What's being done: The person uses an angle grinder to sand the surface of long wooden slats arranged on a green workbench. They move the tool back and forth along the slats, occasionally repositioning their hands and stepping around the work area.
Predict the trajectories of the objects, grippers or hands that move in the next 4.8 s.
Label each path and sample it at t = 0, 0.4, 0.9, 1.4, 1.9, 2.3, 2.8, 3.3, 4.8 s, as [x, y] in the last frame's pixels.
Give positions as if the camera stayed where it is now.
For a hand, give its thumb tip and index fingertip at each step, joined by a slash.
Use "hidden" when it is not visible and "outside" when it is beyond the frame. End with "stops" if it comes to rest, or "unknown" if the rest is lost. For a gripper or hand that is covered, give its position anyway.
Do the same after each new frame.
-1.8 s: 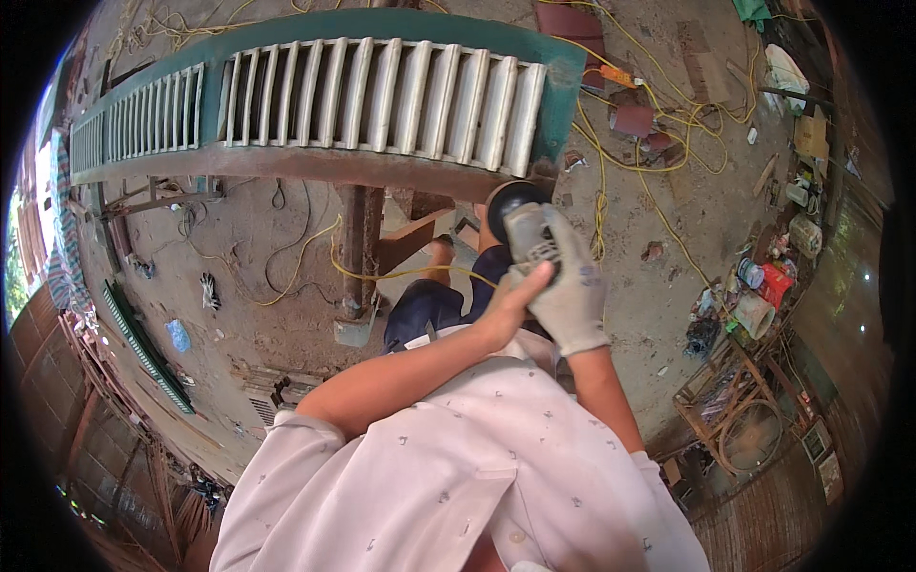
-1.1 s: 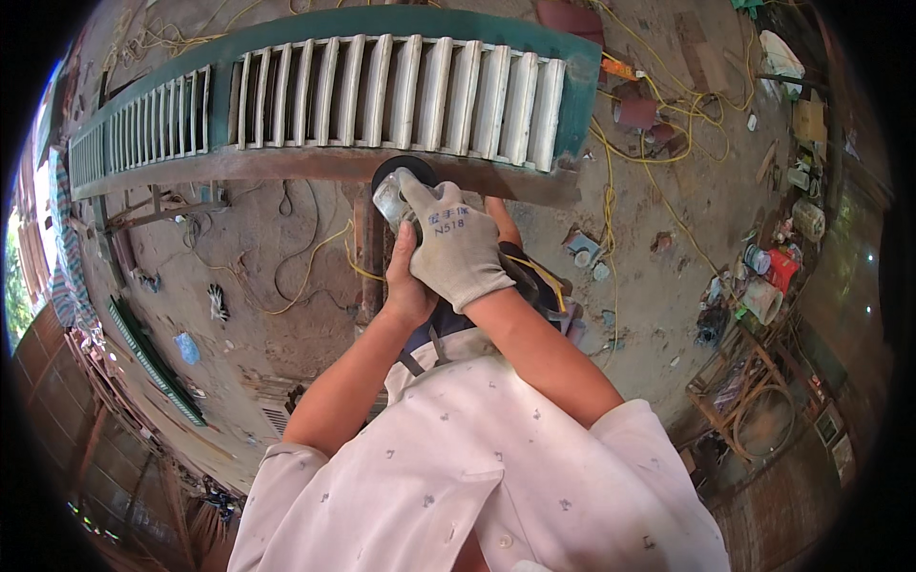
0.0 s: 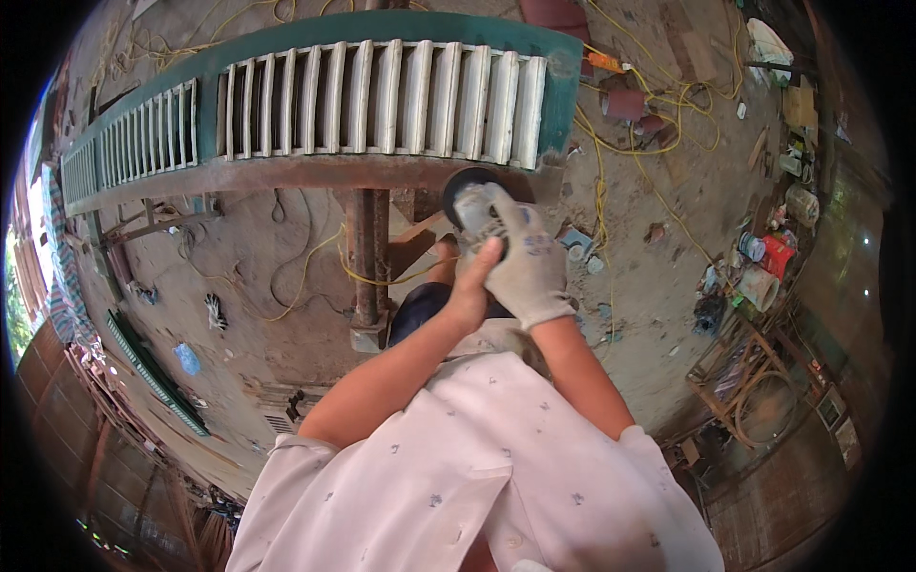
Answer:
angle grinder: [481, 216] [464, 213] [558, 228] [473, 215] [368, 204] [319, 197] [492, 245] [646, 284] [687, 39]
left hand: [486, 237]/[510, 232] [478, 235]/[507, 229] [569, 250]/[583, 253] [485, 235]/[513, 229] [373, 217]/[416, 204] [325, 209]/[375, 191] [507, 277]/[533, 261] [640, 294]/[628, 264] [724, 105]/[692, 80]
right hand: [487, 246]/[494, 188] [480, 249]/[486, 189] [552, 254]/[576, 198] [479, 246]/[485, 184] [382, 229]/[372, 174] [340, 220]/[329, 171] [476, 277]/[508, 212] [671, 216]/[652, 195] [707, 16]/outside

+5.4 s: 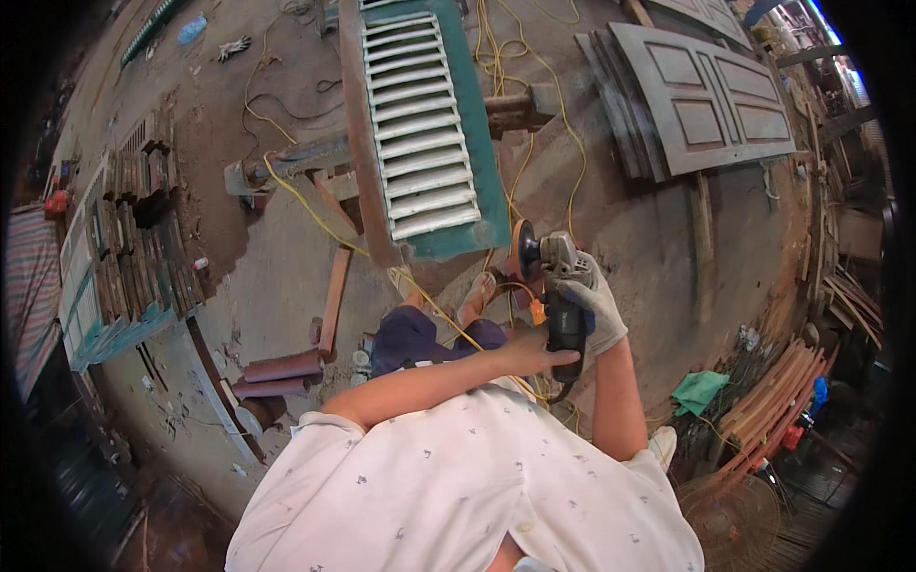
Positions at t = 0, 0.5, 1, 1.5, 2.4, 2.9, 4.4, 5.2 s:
angle grinder: [564, 305] [451, 288] [420, 280] [458, 271] [477, 267] [410, 276] [523, 255] [487, 253]
left hand: [575, 357]/[565, 333] [464, 312]/[478, 308] [427, 296]/[450, 290] [467, 291]/[483, 289] [489, 277]/[506, 270] [419, 285]/[441, 273] [533, 261]/[548, 253] [506, 260]/[529, 256]
right hand: [562, 285]/[563, 254] [444, 314]/[468, 269] [424, 306]/[437, 262] [456, 295]/[471, 252] [483, 288]/[488, 243] [424, 295]/[422, 252] [523, 275]/[531, 232] [502, 271]/[500, 230]

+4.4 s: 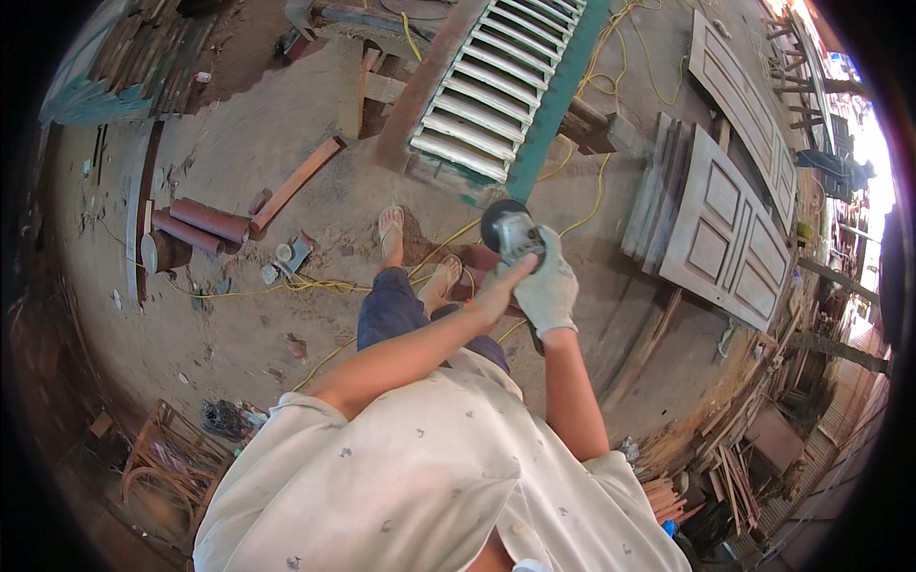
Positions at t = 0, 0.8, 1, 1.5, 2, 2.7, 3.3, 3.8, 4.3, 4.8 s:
angle grinder: [518, 243] [487, 219] [518, 235] [479, 214] [453, 209] [432, 202] [516, 237] [523, 232] [590, 287] [615, 280]
yellow power cord: [412, 40] [412, 40] [412, 40] [412, 40] [412, 40] [412, 40] [412, 40] [412, 40] [496, 286] [455, 251]
left hand: [527, 254]/[538, 258] [503, 236]/[521, 249] [526, 247]/[537, 254] [487, 228]/[508, 239] [465, 225]/[486, 233] [440, 218]/[462, 228] [523, 255]/[532, 266] [534, 247]/[545, 253] [505, 266]/[493, 269] [443, 218]/[450, 219]
right hand: [507, 261]/[539, 229] [490, 244]/[513, 206] [508, 256]/[536, 221] [478, 238]/[503, 202] [458, 236]/[482, 197] [432, 225]/[458, 187] [499, 259]/[536, 227] [523, 255]/[546, 220] [586, 266]/[611, 243] [630, 259]/[629, 220]

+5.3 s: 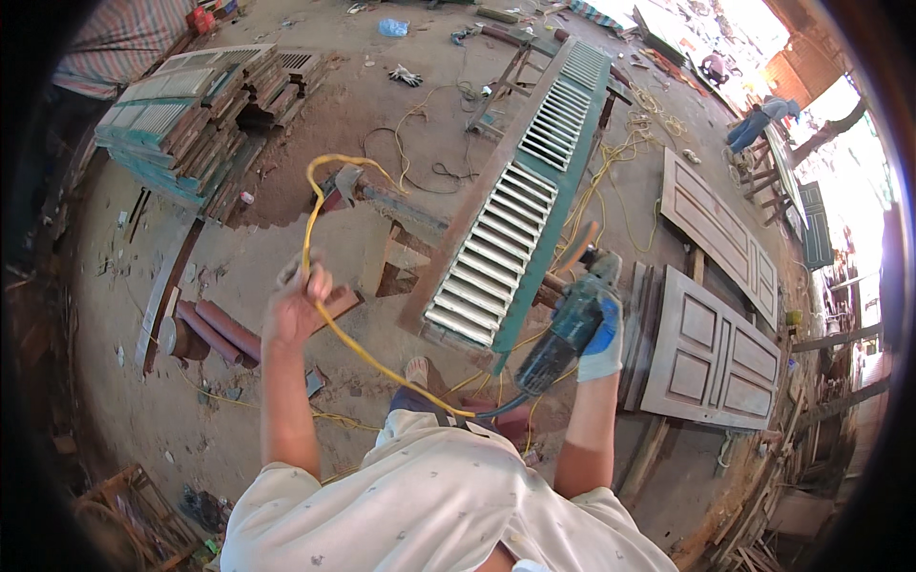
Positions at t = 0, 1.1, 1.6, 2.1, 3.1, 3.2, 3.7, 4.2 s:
angle grinder: [572, 322] [711, 319] [751, 348] [729, 306] [665, 222] [676, 232] [742, 322] [756, 303]
yellow power cord: [309, 283] [558, 251] [600, 265] [430, 244] [385, 125] [415, 112] [718, 111] [583, 332]
left hand: [294, 265]/[312, 259] [583, 146]/[581, 147] [626, 297]/[619, 295] [419, 231]/[414, 240] [389, 93]/[397, 96] [428, 84]/[435, 88] [719, 150]/[719, 140] [629, 362]/[612, 358]
right hand: [606, 294]/[583, 280] [734, 313]/[726, 303] [772, 337]/[765, 326] [745, 282]/[742, 277] [685, 198]/[668, 196] [698, 208]/[682, 204] [763, 310]/[751, 301] [778, 287]/[771, 278]

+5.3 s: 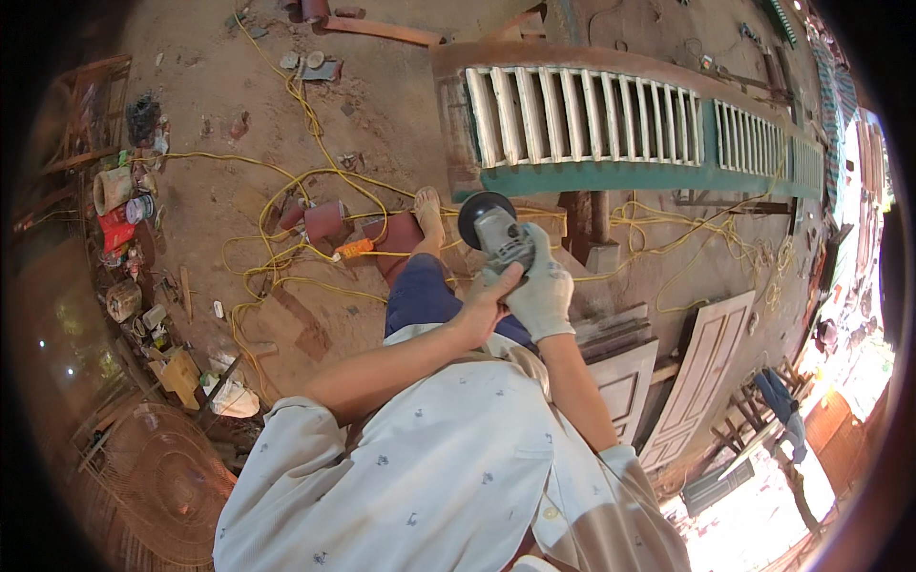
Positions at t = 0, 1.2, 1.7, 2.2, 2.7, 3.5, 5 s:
angle grinder: [501, 237] [541, 237] [472, 222] [453, 206] [489, 215] [486, 225] [549, 220]
left hand: [514, 264]/[526, 260] [548, 266]/[561, 265] [481, 253]/[498, 245] [451, 230]/[481, 226] [499, 241]/[518, 235] [493, 257]/[504, 247] [558, 247]/[568, 250]
right hand: [497, 271]/[530, 227] [527, 264]/[562, 225] [477, 259]/[490, 205] [464, 240]/[473, 187] [495, 249]/[511, 198] [486, 259]/[508, 208] [543, 247]/[569, 205]

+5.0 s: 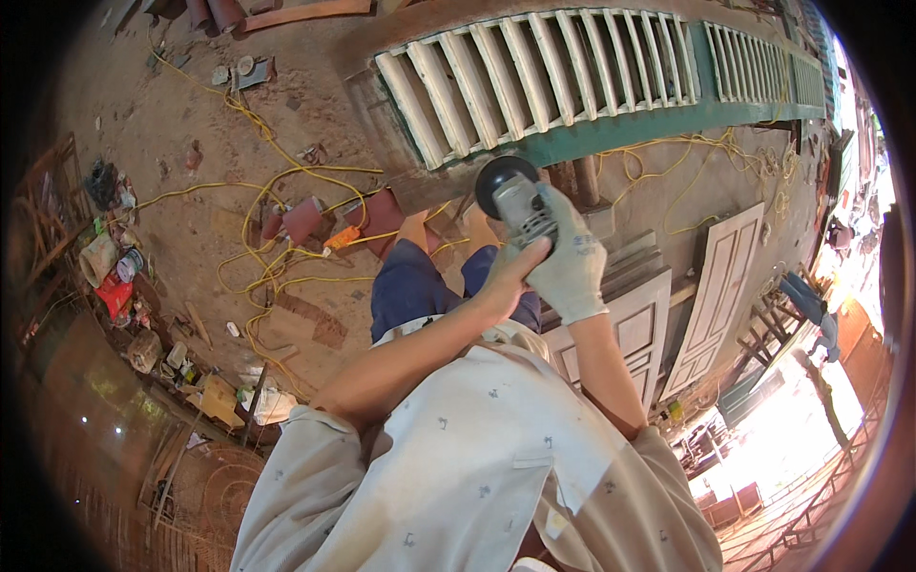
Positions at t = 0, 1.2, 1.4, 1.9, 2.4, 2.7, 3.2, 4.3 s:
angle grinder: [522, 209] [553, 188] [490, 208] [567, 183] [555, 195] [459, 222] [474, 223] [502, 205]
left hand: [538, 239]/[552, 234] [566, 217]/[577, 215] [511, 238]/[525, 221] [588, 213]/[598, 213] [574, 223]/[584, 219] [479, 254]/[496, 234] [494, 256]/[508, 239] [517, 237]/[531, 222]
right hand: [520, 245]/[543, 188] [554, 225]/[573, 172] [510, 245]/[518, 187] [572, 221]/[591, 167] [559, 229]/[580, 177] [480, 264]/[475, 207] [479, 264]/[493, 200] [509, 245]/[515, 183]

